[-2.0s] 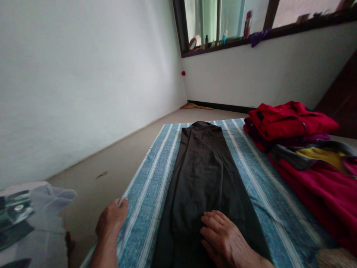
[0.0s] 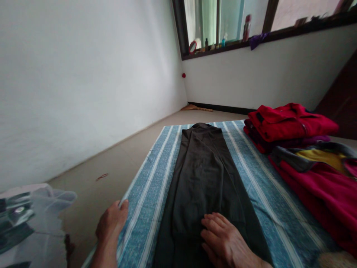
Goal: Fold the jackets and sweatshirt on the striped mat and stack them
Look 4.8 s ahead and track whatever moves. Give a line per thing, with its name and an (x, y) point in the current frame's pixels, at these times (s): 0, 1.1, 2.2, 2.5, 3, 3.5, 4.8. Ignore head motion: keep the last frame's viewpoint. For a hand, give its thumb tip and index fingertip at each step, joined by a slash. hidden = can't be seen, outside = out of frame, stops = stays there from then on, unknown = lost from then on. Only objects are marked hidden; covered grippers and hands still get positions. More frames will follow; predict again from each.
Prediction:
black zip-up jacket: (204, 186) (204, 186) (204, 186) (204, 186) (204, 186) (204, 186) (205, 197)
left hand: (125, 200)/(123, 206) (125, 199)/(121, 205) (126, 200)/(123, 205) (126, 200)/(123, 205) (140, 190)/(135, 186) (149, 244)/(173, 227) (167, 233)/(181, 220)
right hand: (204, 244)/(201, 241) (204, 243)/(201, 240) (204, 244)/(201, 241) (205, 243)/(202, 241) (221, 229)/(214, 226) (283, 261)/(256, 237) (255, 241)/(233, 223)

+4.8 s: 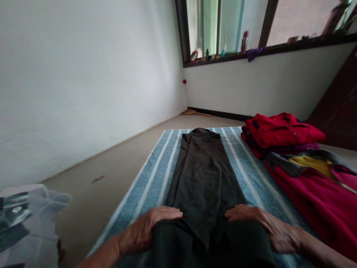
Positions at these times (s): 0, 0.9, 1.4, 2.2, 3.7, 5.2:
black zip-up jacket: (205, 195) (202, 166) (203, 166) (203, 167) (199, 166) (199, 166)
left hand: (169, 231)/(181, 220) (179, 169)/(180, 170) (178, 173)/(180, 174) (174, 172)/(174, 171) (174, 175)/(181, 164) (184, 164)/(181, 161)
right hand: (250, 237)/(231, 222) (225, 168)/(227, 170) (227, 173)/(230, 174) (236, 173)/(234, 172) (229, 170)/(221, 164) (217, 165)/(221, 162)

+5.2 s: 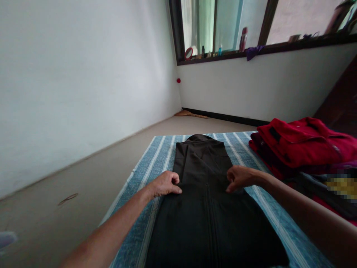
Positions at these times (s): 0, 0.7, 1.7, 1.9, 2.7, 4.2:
left hand: (182, 192)/(177, 187) (187, 197)/(186, 190) (186, 181)/(188, 171) (172, 180)/(177, 171) (170, 200)/(177, 182) (176, 213)/(173, 214)
right hand: (229, 193)/(234, 187) (226, 192)/(224, 188) (222, 174)/(221, 172) (238, 177)/(232, 173) (244, 188)/(232, 179) (250, 201)/(256, 203)

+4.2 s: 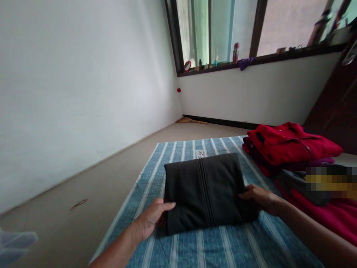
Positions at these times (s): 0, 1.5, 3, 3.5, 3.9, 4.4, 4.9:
black zip-up jacket: (206, 194) (210, 198) (214, 214) (222, 237) (220, 231) (220, 232) (216, 229)
left hand: (178, 203)/(175, 206) (180, 207)/(172, 218) (163, 250)/(173, 246) outside outside outside outside
right hand: (240, 195)/(244, 196) (241, 190)/(245, 205) (264, 208)/(261, 205) (280, 233)/(267, 230) (251, 235)/(231, 222) (258, 246)/(241, 243) (262, 247)/(261, 248)

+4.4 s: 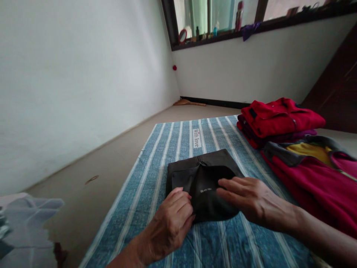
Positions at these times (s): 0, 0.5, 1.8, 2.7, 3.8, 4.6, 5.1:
left hand: (192, 212)/(195, 218) (196, 220)/(194, 212) (214, 194)/(217, 200) (198, 210)/(203, 210) (182, 209)/(180, 201) (177, 198)/(177, 191) (175, 190)/(174, 182)
right hand: (232, 191)/(219, 191) (236, 194)/(235, 195) (229, 189)/(232, 184) (235, 197)/(237, 204) (193, 223)/(194, 217) (184, 215)/(189, 214) (190, 220)/(185, 218)

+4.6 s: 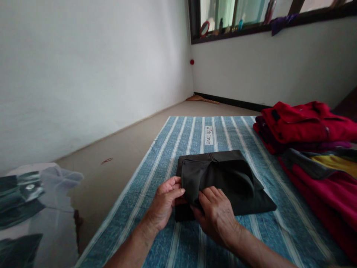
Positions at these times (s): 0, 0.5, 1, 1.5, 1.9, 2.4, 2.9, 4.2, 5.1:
black zip-up jacket: (220, 183) (220, 183) (218, 180) (215, 183) (216, 183) (218, 186) (216, 188) (252, 171) outside
left hand: (188, 189)/(187, 182) (185, 181)/(185, 173) (202, 188)/(196, 172) (194, 193)/(202, 182) (201, 194)/(201, 180) (192, 195)/(194, 187) (210, 230)/(211, 229) (240, 140)/(239, 133) (343, 151)/(339, 147)
right hand: (193, 206)/(197, 206) (198, 212)/(193, 209) (220, 204)/(215, 194) (237, 179)/(230, 174) (235, 185)/(230, 180) (231, 177)/(233, 183) (202, 162)/(201, 154) unknown

